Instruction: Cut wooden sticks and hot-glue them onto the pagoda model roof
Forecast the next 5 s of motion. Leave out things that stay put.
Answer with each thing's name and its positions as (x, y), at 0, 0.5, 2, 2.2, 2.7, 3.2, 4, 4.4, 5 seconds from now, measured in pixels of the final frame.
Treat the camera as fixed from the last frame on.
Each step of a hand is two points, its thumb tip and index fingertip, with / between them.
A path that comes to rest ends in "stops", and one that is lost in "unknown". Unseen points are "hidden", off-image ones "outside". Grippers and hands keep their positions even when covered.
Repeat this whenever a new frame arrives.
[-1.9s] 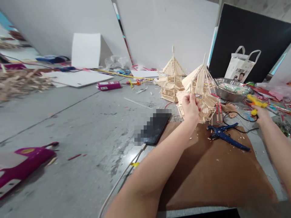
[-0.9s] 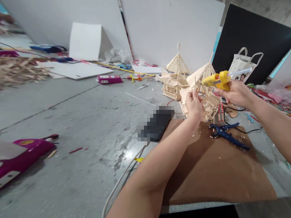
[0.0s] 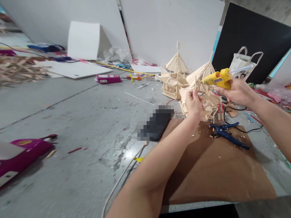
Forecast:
yellow hot glue gun: (220, 78) (220, 78) (220, 70) (220, 68) (219, 71) (220, 68) (219, 71) (221, 69) (234, 73)
right hand: (215, 89)/(222, 90) (215, 89)/(222, 89) (215, 82)/(218, 83) (216, 80)/(217, 81) (214, 83)/(215, 83) (215, 80)/(217, 81) (214, 83)/(215, 83) (216, 82)/(218, 82) (228, 84)/(234, 89)

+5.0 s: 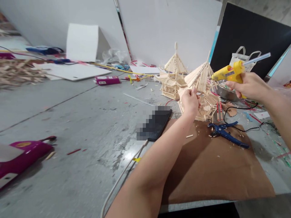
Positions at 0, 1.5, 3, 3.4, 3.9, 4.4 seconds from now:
yellow hot glue gun: (231, 73) (240, 82) (242, 82) (247, 101) (246, 109) (244, 115)
left hand: (195, 88)/(196, 94) (195, 87)/(197, 92) (194, 89)/(199, 93) (191, 90)/(197, 100) (211, 85)/(216, 94) (221, 119)/(220, 126)
right hand: (225, 84)/(232, 88) (234, 91)/(238, 96) (235, 91)/(237, 95) (243, 100)/(243, 104) unknown

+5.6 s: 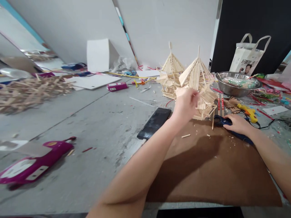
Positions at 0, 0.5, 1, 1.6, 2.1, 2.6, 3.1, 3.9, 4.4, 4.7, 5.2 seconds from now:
thin wooden stick: (198, 88) (188, 87) (188, 87) (189, 85) (188, 84) (188, 84) (188, 84) (219, 103) (222, 113) (222, 114) (220, 115)
left hand: (196, 98)/(199, 99) (186, 95)/(187, 93) (186, 94)/(188, 92) (187, 94)/(189, 90) (187, 91)/(190, 93) (188, 91)/(190, 93) (188, 92)/(190, 94) (220, 109)/(217, 114) (224, 119)/(219, 124) stops

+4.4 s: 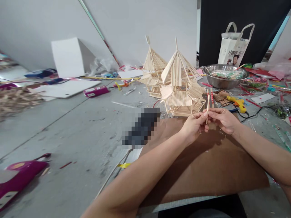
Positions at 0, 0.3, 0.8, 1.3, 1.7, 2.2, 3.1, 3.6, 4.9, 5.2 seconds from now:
blue cutting pliers: (226, 113) (226, 113) (226, 113) (226, 113) (226, 113) (226, 113) (219, 113) (229, 91) (207, 107) (206, 109)
thin wooden stick: (208, 107) (208, 109) (207, 109) (208, 113) (204, 118) (204, 117) (205, 104) (206, 105) (201, 99) (204, 102)
left hand: (211, 113)/(207, 119) (211, 114)/(207, 120) (211, 114)/(208, 121) (206, 116)/(206, 116) (201, 120)/(202, 122) (203, 121)/(203, 124) (201, 109)/(200, 117) (202, 110)/(201, 117) (197, 105)/(197, 113) (200, 108)/(201, 114)
right hand: (208, 113)/(205, 112) (208, 114)/(205, 114) (207, 114)/(205, 115) (209, 115)/(205, 116) (207, 118)/(204, 119) (207, 119)/(203, 117) (224, 119)/(224, 116) (232, 103)/(237, 104) (214, 118)/(206, 103) (214, 120)/(205, 105)

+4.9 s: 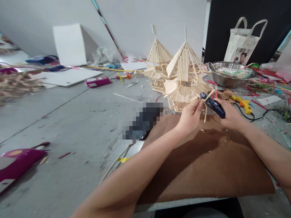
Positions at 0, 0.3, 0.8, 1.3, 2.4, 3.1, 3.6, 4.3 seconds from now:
thin wooden stick: (208, 97) (211, 100) (211, 100) (210, 101) (210, 102) stops
left hand: (204, 102)/(203, 110) (206, 106)/(206, 112) (206, 106)/(206, 112) (205, 106)/(205, 113) (208, 106)/(204, 114) (202, 111)/(205, 111) (208, 107)/(205, 115) (207, 110)/(204, 116)
right hand: (219, 117)/(211, 101) (219, 119)/(210, 103) (218, 119)/(210, 104) (218, 120)/(211, 108) (216, 121)/(210, 108) stops

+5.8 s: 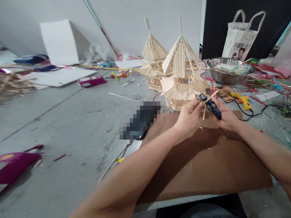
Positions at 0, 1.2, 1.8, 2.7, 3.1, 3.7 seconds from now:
blue cutting pliers: (211, 107) (227, 103) stops
thin wooden stick: (211, 97) (208, 111) (208, 113) (208, 114) (210, 116) (207, 111)
left hand: (207, 102)/(203, 110) (205, 114)/(203, 118) (206, 115)/(203, 118) (204, 117)/(202, 121) (210, 119)/(204, 125) (206, 113)/(208, 108)
right hand: (214, 117)/(208, 98) (210, 113)/(209, 110) (209, 114)/(214, 115) (209, 116)/(210, 118) (212, 115)/(210, 119) (210, 112)/(209, 110)

